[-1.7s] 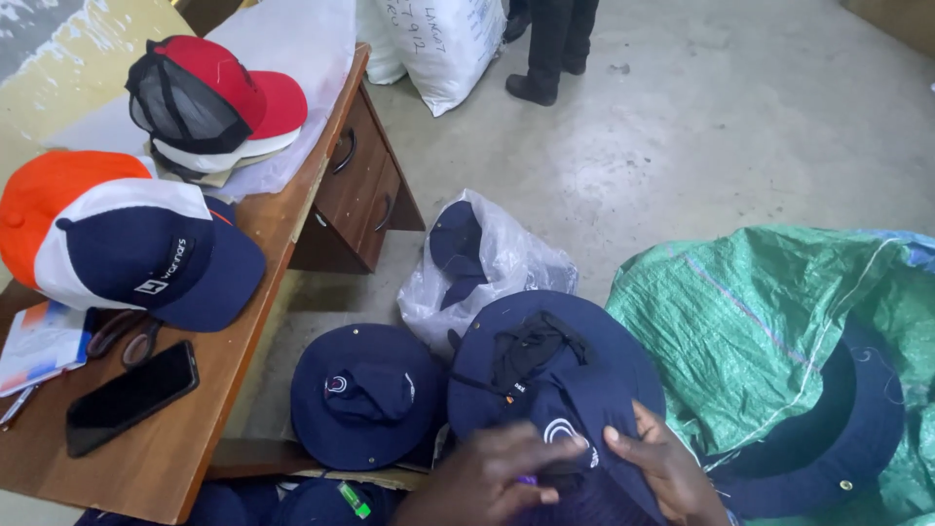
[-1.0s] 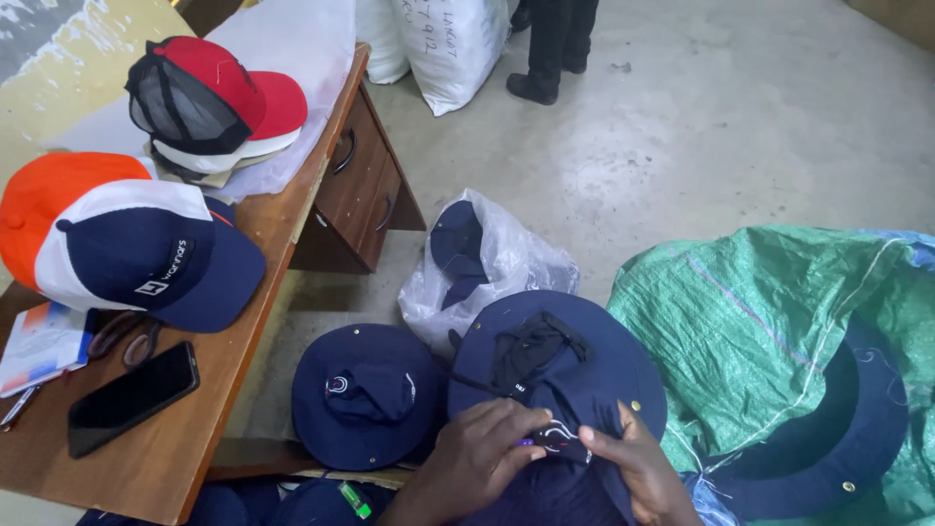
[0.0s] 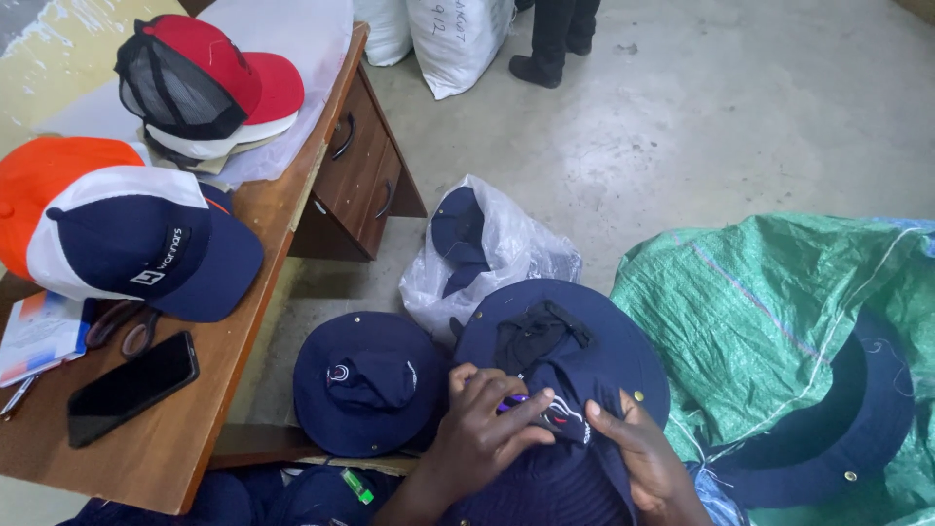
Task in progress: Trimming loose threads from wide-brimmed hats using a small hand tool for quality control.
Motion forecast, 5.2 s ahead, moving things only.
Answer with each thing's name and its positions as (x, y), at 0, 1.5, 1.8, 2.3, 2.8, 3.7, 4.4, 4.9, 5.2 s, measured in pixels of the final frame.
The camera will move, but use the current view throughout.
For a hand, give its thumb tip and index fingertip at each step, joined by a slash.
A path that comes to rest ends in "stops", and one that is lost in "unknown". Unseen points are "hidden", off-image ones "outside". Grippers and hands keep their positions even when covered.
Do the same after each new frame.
left hand: (550, 434)/(550, 396) (550, 422)/(550, 393) (551, 422)/(551, 395) (553, 419)/(551, 399) (556, 417)/(556, 395) (557, 416)/(556, 390) (566, 419)/(561, 404) (567, 417)/(563, 401) (558, 418)/(554, 385)

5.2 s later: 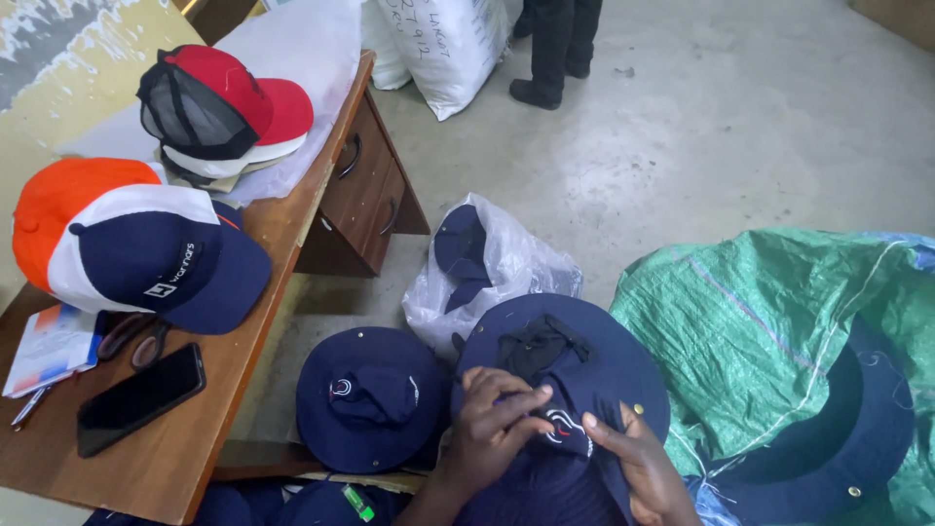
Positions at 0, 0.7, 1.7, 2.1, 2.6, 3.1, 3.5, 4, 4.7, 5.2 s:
navy wide-brimmed hat with white and red logo: (564, 453) (562, 442) (572, 446) (573, 446) (573, 442) (573, 440) (572, 440) (574, 443) (565, 444) (424, 436)
small purple thread snips: (520, 408) (510, 406) hidden hidden (530, 417) (530, 413) hidden hidden (510, 434) (329, 452)
left hand: (552, 422)/(549, 389) (525, 411)/(528, 379) (552, 434)/(538, 375) (561, 442)/(559, 401) (559, 437)/(562, 401) (558, 434)/(565, 400) (570, 439)/(564, 403) (565, 430)/(561, 403) (543, 433)/(507, 448) (383, 444)/(374, 425)
right hand: (584, 416)/(573, 395) (623, 425)/(624, 410) (615, 409)/(581, 393) (591, 419)/(588, 384) (596, 413)/(590, 379) (596, 412)/(583, 377) (590, 418)/(586, 385) (593, 420)/(592, 380) (646, 437)/(597, 416) (693, 418)/(625, 379)

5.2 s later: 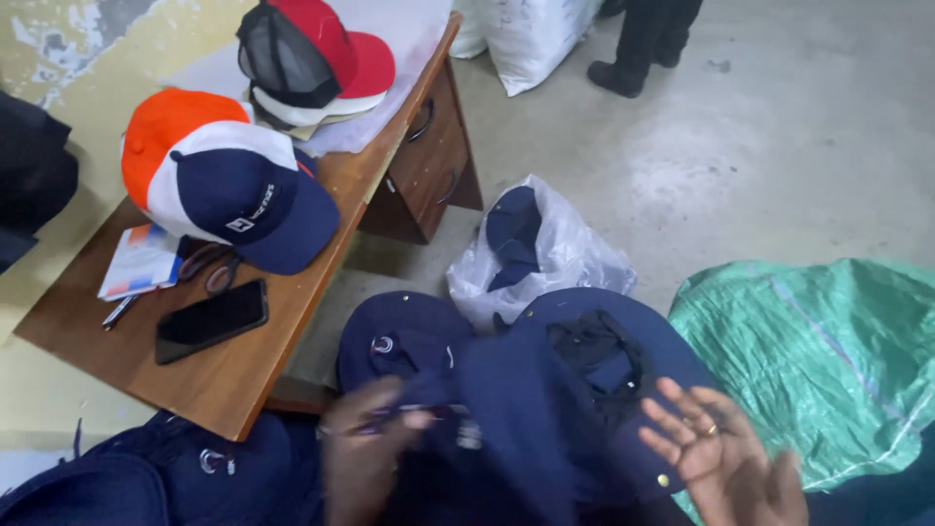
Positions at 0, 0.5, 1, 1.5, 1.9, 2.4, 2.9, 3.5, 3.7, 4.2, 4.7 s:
navy wide-brimmed hat with white and red logo: (489, 424) (409, 362) (419, 361) stops
navy wide-brimmed hat with DW Akademie logo: (614, 373) (614, 373) (614, 373) (605, 405) (684, 386) (637, 416) (669, 406) (669, 405) (670, 407) (661, 415) (660, 411)
small purple thread snips: (383, 418) (425, 400) (461, 385) (492, 372) (535, 405) (593, 440) (599, 441) (606, 443) (609, 444) (591, 450) (613, 444)
left hand: (435, 420)/(427, 399) (428, 365)/(428, 361) (444, 345)/(447, 352) (522, 368)/(532, 373) (576, 407)/(572, 358) (605, 443)/(622, 390) (605, 449)/(608, 422) (602, 442)/(609, 419) (603, 449)/(611, 425) (611, 461)/(604, 409) (611, 450)/(619, 426)
right hand: (767, 451)/(691, 396) (635, 417)/(628, 401) (671, 428)/(686, 395) (631, 428)/(616, 404) (696, 458)/(693, 401) (657, 477)/(638, 429) (691, 449)/(647, 424) (674, 441)/(649, 414) (678, 438)/(652, 413) (678, 440)/(649, 414) (687, 434)/(647, 415)

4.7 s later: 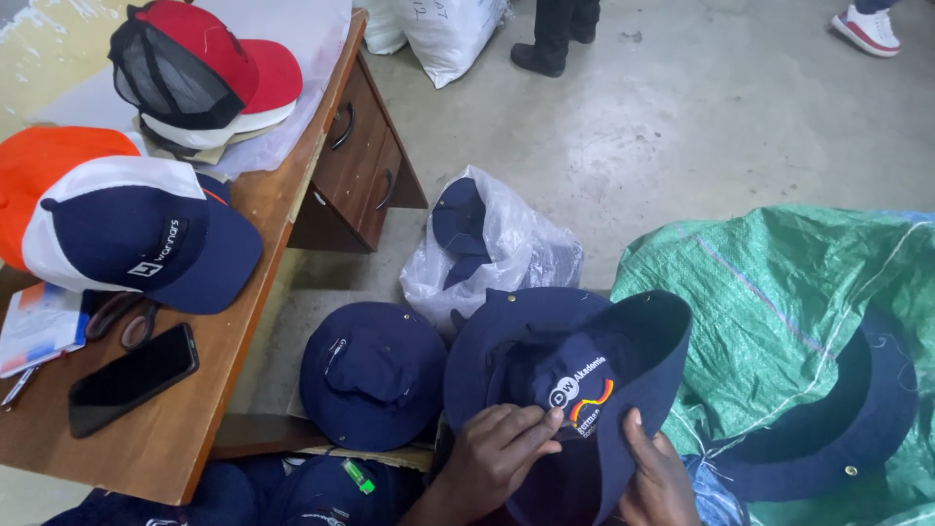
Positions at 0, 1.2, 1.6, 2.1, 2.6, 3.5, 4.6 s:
small purple thread snips: (558, 434) (522, 439) hidden hidden hidden hidden hidden
right hand: (629, 408)/(594, 395) (621, 416)/(596, 397) (618, 427)/(601, 398) (609, 434)/(592, 397) (607, 433)/(595, 394) (624, 427)/(581, 402) (635, 418)/(606, 394)

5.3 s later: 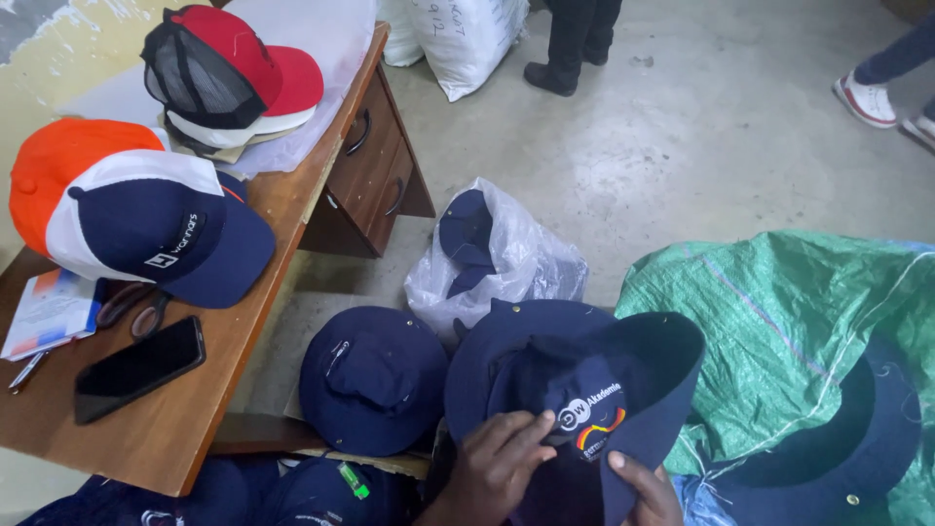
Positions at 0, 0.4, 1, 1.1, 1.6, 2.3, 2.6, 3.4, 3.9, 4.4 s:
small purple thread snips: (549, 440) (523, 421) (520, 414) (520, 413) (519, 414) (526, 414) stops
left hand: (554, 450)/(552, 420) (533, 424)/(550, 420) (533, 440)/(547, 427) (539, 445)/(549, 426) (540, 432)/(545, 416) (548, 435)/(556, 416) (544, 427)/(554, 415) (546, 433)/(552, 415) (548, 433)/(550, 423) (552, 425)/(556, 414)

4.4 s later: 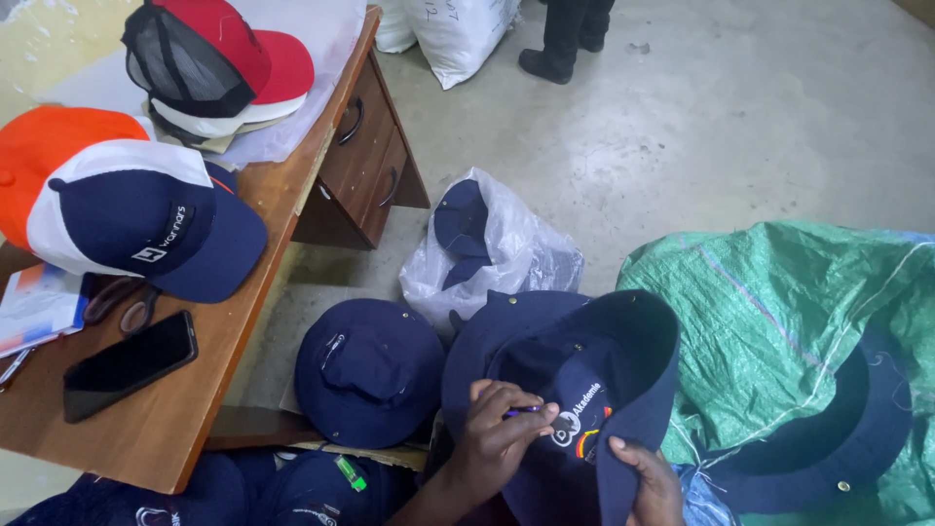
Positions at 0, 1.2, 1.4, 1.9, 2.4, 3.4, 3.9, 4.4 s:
navy wide-brimmed hat with DW Akademie logo: (583, 405) (585, 406) (587, 406) (585, 408) (585, 409) (602, 415) (594, 411) (593, 410)
small purple thread snips: (526, 411) (536, 418) (526, 410) (528, 414) (527, 416) (536, 428) (533, 416) (536, 417)
left hand: (552, 421)/(556, 411) (559, 426)/(563, 414) (555, 424)/(557, 406) (555, 425)/(558, 408) (553, 417)/(558, 408) (565, 422)/(564, 418) (559, 429)/(563, 414) (566, 436)/(567, 414)
right hand: (612, 440)/(604, 417) (613, 439)/(600, 423) (616, 442)/(603, 421) (612, 444)/(603, 414) (610, 449)/(605, 418) (618, 454)/(626, 416) stops

